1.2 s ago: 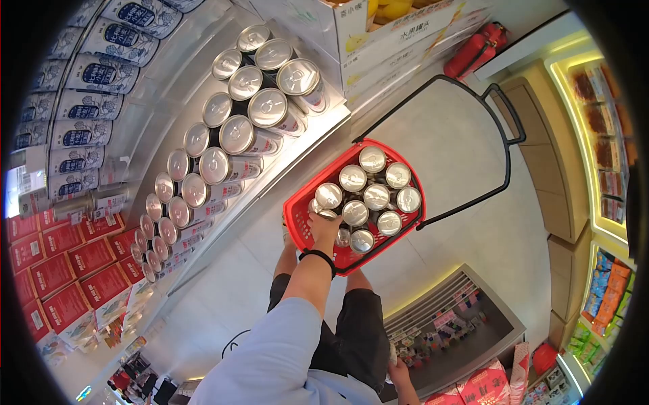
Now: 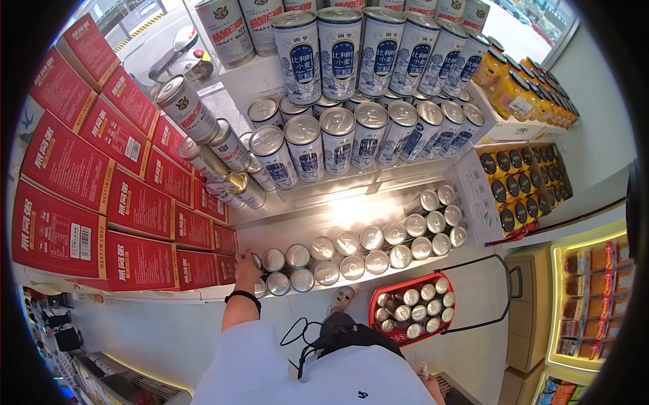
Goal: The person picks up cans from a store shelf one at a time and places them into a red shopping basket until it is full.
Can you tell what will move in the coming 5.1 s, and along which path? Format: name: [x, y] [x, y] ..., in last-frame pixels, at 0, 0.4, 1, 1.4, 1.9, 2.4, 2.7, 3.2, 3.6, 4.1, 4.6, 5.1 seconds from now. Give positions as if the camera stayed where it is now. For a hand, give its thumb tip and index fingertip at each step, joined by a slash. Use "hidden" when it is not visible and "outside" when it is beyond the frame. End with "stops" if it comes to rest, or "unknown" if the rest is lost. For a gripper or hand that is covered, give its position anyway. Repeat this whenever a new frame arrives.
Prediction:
silver beer can: [255, 262] [240, 263] [416, 336] [417, 338] [410, 331] hidden hidden hidden hidden hidden hidden hidden
silver beer can: [273, 260] [273, 260] [273, 260] [273, 260] [273, 260] [273, 260] [273, 260] [272, 256] [306, 292] [411, 316] [404, 303] [396, 302]
left hand: [259, 275]/[249, 251] [248, 277]/[232, 252] [394, 346]/[406, 319] [404, 344]/[414, 341] [406, 330]/[412, 324] [417, 335]/[420, 326] [314, 271]/[308, 257] [282, 266]/[269, 244] [308, 317]/[304, 284] [403, 326]/[416, 307] [400, 313]/[411, 296] [392, 310]/[402, 294]
right hand: [418, 378]/[420, 378] [417, 378]/[418, 377] [414, 399]/[414, 398] outside outside [395, 401]/[393, 400] [410, 377]/[409, 377] [409, 369]/[411, 368] [409, 384]/[409, 383] outside outside outside

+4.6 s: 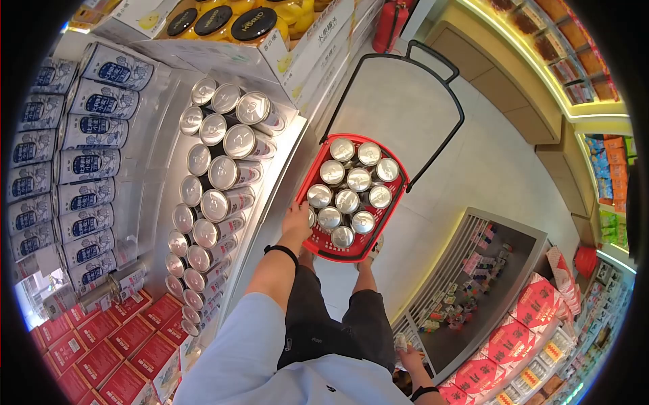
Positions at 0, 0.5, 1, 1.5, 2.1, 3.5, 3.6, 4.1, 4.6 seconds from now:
silver beer can: [308, 216] [308, 216] [309, 230] stops
silver beer can: [191, 327] [191, 327] [191, 327] [191, 324] [203, 354] [321, 253] [318, 248] [324, 241] [319, 238]
left hand: [310, 233]/[305, 203] [310, 230]/[303, 205] [227, 298]/[212, 281] [200, 334]/[178, 322] [209, 367]/[187, 353] [320, 267]/[324, 248] [321, 263]/[324, 244] [332, 254]/[321, 228] [328, 249]/[315, 227]
right hand: [397, 350]/[401, 348] [393, 347]/[394, 344] [434, 291]/[436, 285] [387, 331]/[395, 323] [399, 335]/[406, 329] [425, 355]/[426, 351] [423, 356]/[424, 352] [414, 354]/[414, 351] [412, 342]/[412, 339]

